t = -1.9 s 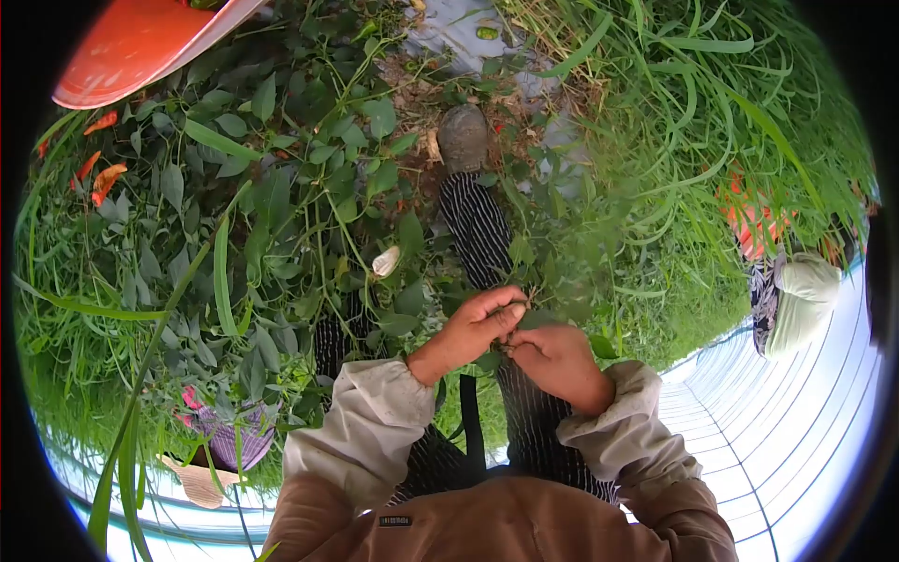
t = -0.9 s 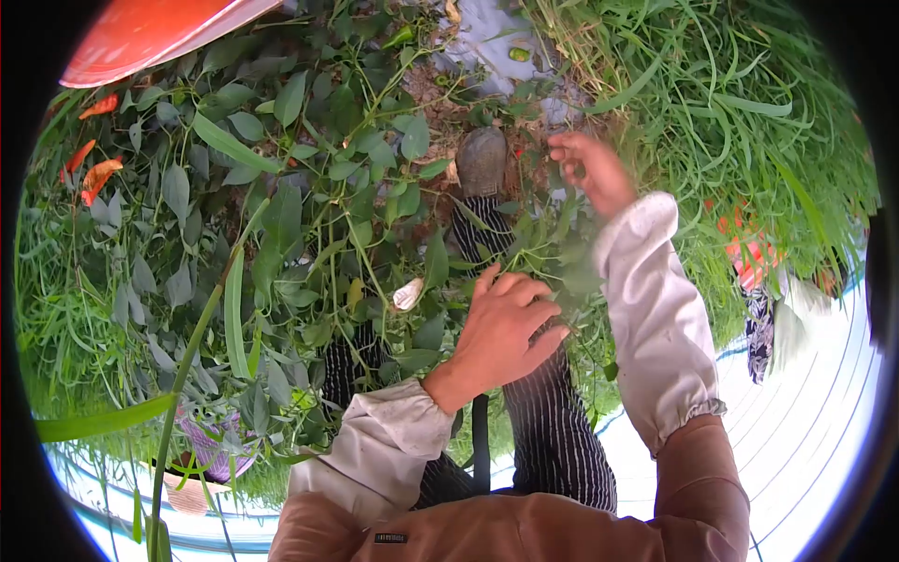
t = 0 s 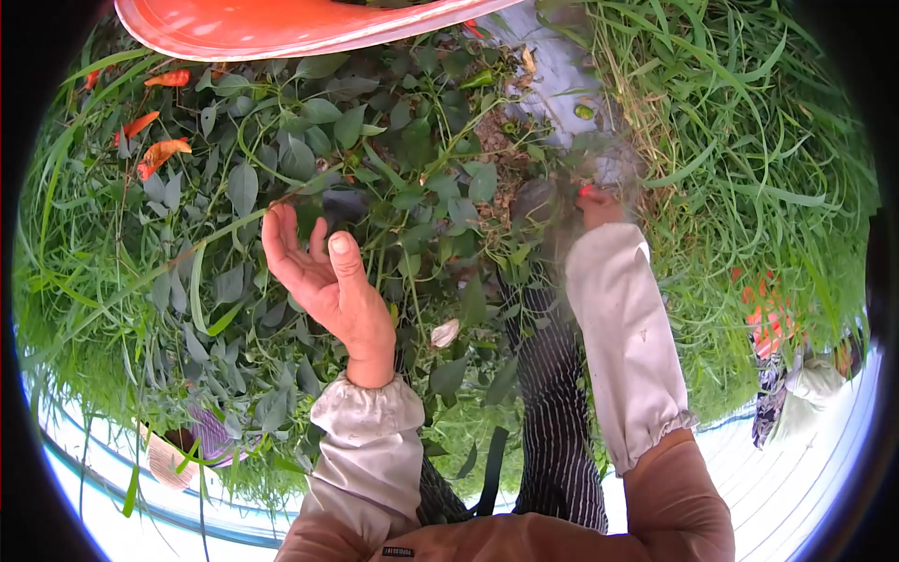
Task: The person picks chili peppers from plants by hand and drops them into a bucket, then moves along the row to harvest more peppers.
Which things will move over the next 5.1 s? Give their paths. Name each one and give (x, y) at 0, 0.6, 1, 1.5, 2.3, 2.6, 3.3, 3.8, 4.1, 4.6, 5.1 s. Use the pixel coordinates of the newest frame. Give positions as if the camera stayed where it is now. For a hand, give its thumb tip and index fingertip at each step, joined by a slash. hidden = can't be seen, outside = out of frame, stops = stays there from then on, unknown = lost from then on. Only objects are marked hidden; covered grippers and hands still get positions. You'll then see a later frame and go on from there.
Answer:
long grass stalk: (197, 249) (240, 167) (626, 253) (611, 332) hidden hidden hidden (529, 350) (531, 345) hidden hidden
small red chili pepper: (587, 191) (568, 227) (719, 215) hidden hidden hidden hidden hidden hidden hidden hidden
wilted pepper sprig: hidden hidden hidden hidden hidden hidden hidden hidden hidden (561, 173) (543, 239)
handful of green chili peppers: hidden hidden hidden hidden hidden (527, 161) (574, 259) hidden hidden hidden hidden
left hand: (329, 236)/(266, 219) (329, 203)/(362, 194) (566, 302)/(567, 286) (555, 332)/(587, 284) (489, 263)/(495, 251) (507, 245)/(502, 213) (544, 289)/(544, 258) (524, 271)/(504, 277) (521, 267)/(506, 259) (507, 259)/(492, 181) (503, 277)/(517, 246)
right hand: (578, 197)/(586, 194) (573, 232)/(573, 227) (728, 227)/(720, 213) unknown

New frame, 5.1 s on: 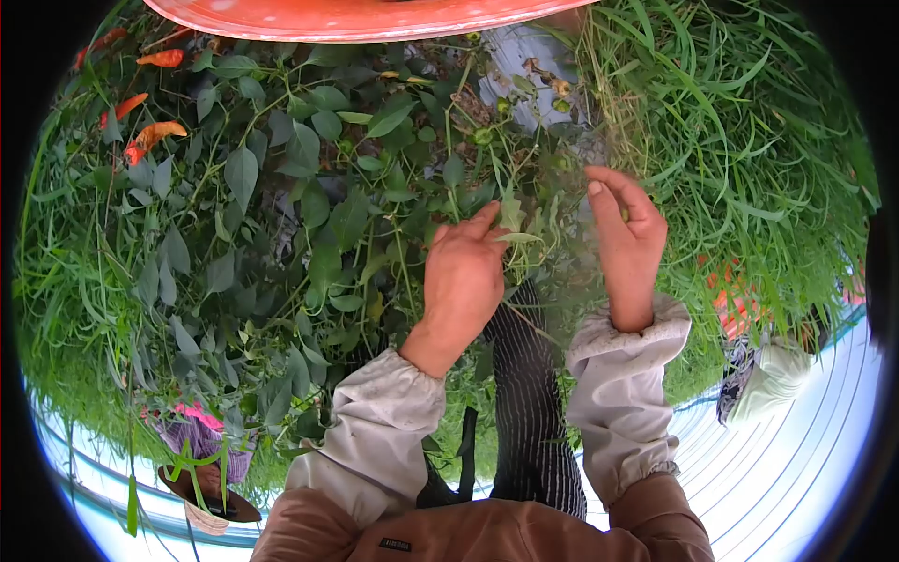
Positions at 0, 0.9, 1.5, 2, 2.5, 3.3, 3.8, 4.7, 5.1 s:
long grass stalk: hidden hidden (468, 392) (447, 401) (437, 396) hidden hidden hidden hidden
wilted pepper sprig: (525, 225) (496, 213) (436, 166) (400, 149) (401, 153) hidden hidden hidden hidden
handful of green chili peppers: hidden hidden (642, 140) (539, 177) (491, 182) hidden hidden hidden hidden
left hand: (488, 259)/(502, 231) (497, 268)/(494, 238) (428, 221)/(439, 215) (411, 219)/(427, 211) (414, 216)/(429, 213) (512, 287)/(502, 245) (367, 227)/(344, 206) (421, 268)/(420, 254) (449, 285)/(430, 273)
right hand: (590, 191)/(592, 170) (585, 138)/(586, 119) (658, 97)/(650, 110) (534, 152)/(513, 100) (445, 168)/(440, 117) unknown

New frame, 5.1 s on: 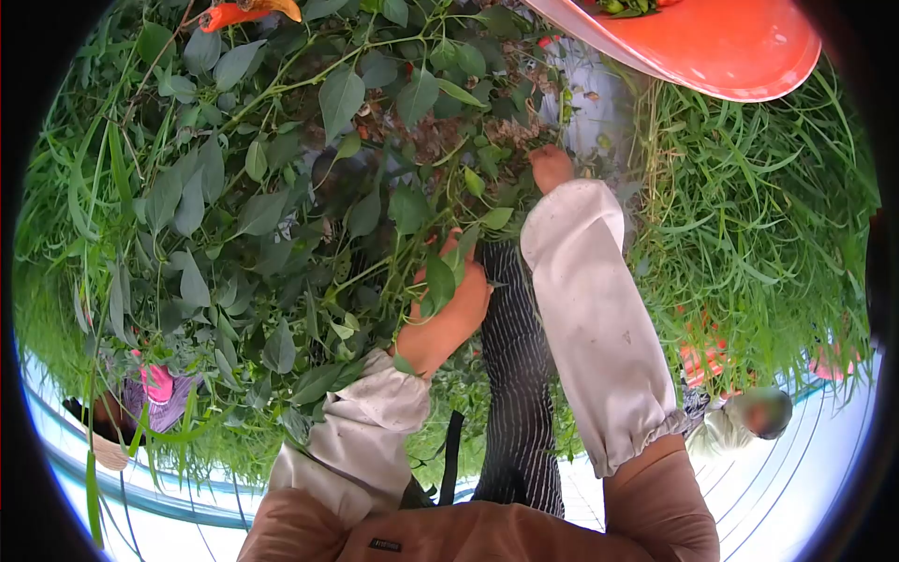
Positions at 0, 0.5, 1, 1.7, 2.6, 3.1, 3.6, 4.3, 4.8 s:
leafy pepper branch: (354, 53) (354, 53) (354, 53) (354, 53) (371, 124) (388, 179) (374, 196) (368, 184) (416, 170)
bunch of small green chilies: hidden hidden hidden hidden hidden (430, 199) (446, 231) (493, 141) hidden
left hand: (478, 284)/(459, 269) (485, 283)/(470, 271) (498, 274)/(477, 257) (430, 190)/(432, 167) (325, 151)/(376, 128) (400, 180)/(406, 166) (398, 204)/(400, 195) (375, 195)/(385, 183) (447, 186)/(443, 168)
right hand: (527, 150)/(532, 153) (487, 144)/(494, 145) (679, 157)/(652, 145) (371, 96)/(322, 7) (429, 200)/(424, 171) (434, 216)/(437, 179) (455, 243)/(444, 221) (460, 141)/(473, 136) (499, 241)/(487, 222)

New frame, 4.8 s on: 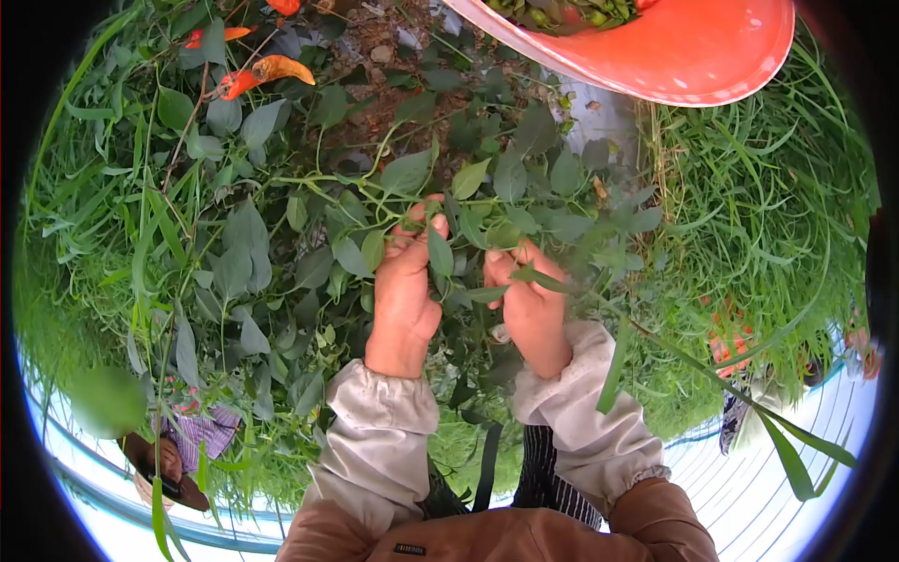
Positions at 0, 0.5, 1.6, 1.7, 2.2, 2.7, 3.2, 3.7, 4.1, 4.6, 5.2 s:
leafy pepper branch: (414, 204) (405, 214) (438, 253) (437, 254) (437, 237) (401, 247) (412, 267) (406, 269) (377, 231) (349, 229) (370, 215)
bunch of small green chilies: hidden hidden hidden hidden (586, 232) (676, 235) hidden hidden hidden hidden hidden
handful of green and orange chilies: hidden hidden hidden hidden hidden hidden (553, 250) (565, 273) (532, 170) (481, 187) (421, 208)
left hand: (439, 217)/(436, 200) (449, 224)/(445, 205) (409, 237)/(432, 240) (415, 237)/(437, 236) (424, 234)/(445, 199) (395, 238)/(417, 252) (383, 263)/(403, 246) (387, 239)/(398, 238) (402, 229)/(419, 221) (397, 237)/(404, 224) (413, 223)/(442, 214)
right hand: (489, 260)/(478, 244) (476, 262)/(480, 209) (593, 203)/(528, 233) (601, 212)/(534, 235) (559, 254)/(565, 205) (687, 202)/(693, 199) (780, 134)/(772, 91) (562, 296)/(563, 263) (535, 151)/(522, 147) (425, 95)/(434, 91) (432, 239)/(430, 213)

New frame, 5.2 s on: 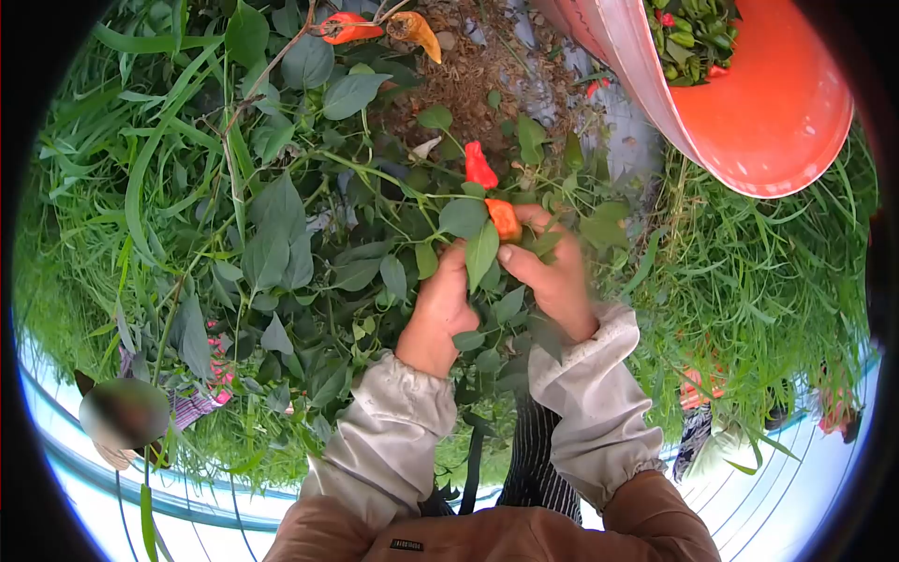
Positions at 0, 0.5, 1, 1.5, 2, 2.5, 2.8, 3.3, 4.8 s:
leafy pepper branch: (435, 211) (439, 219) (436, 214) (435, 217) (451, 225) (467, 245) (463, 245) (452, 236) (426, 234)
handful of green and orange chilies: (501, 219) (503, 274) (549, 261) (587, 250) (549, 349) (685, 355) (563, 350) (531, 354) (511, 215)
bright red chili pepper: (479, 166) (479, 166) (479, 166) (479, 166) (479, 166) (479, 166) (479, 166) (479, 166) (488, 214)
left hand: (470, 226)/(498, 222) (481, 229)/(489, 232) (486, 228)/(484, 232) (484, 233)/(485, 230) (483, 237)/(494, 230) (469, 232)/(483, 225) (467, 230)/(484, 223) (456, 266)/(475, 262) (463, 245)/(480, 237)
right hand: (500, 251)/(498, 222) (490, 277)/(510, 256) (642, 191)/(631, 169) (556, 242)/(568, 250) (511, 351)/(511, 323) (685, 367)/(675, 352) (537, 370)/(535, 345) (524, 324)/(499, 325) (481, 247)/(484, 226)

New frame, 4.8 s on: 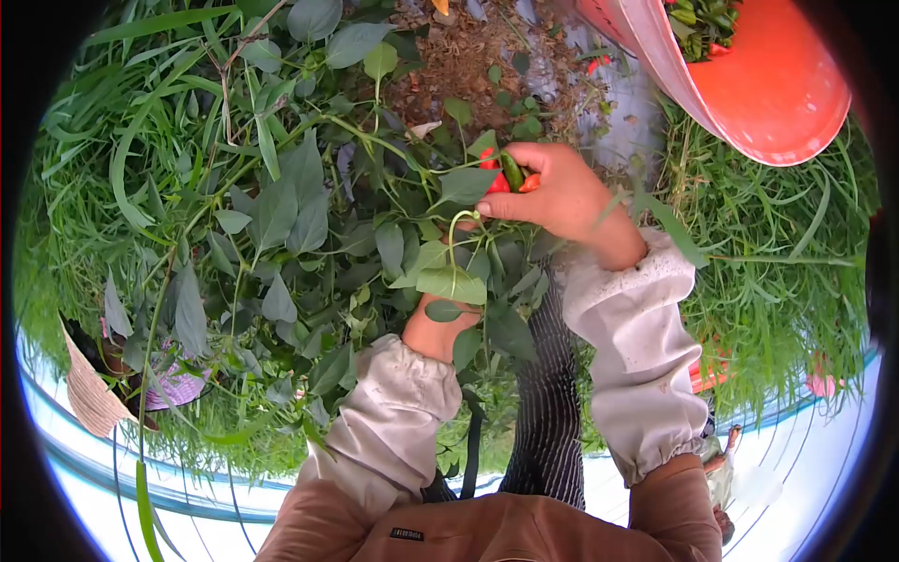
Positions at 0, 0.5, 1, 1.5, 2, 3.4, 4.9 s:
leafy pepper branch: (428, 197) (428, 193) (404, 171) hidden hidden hidden hidden
left hand: (467, 208)/(484, 200) (472, 202)/(475, 217) (464, 209)/(474, 205) (461, 211)/(490, 197) (475, 216)/(501, 201) (477, 200)/(482, 207) (472, 207)/(498, 199)

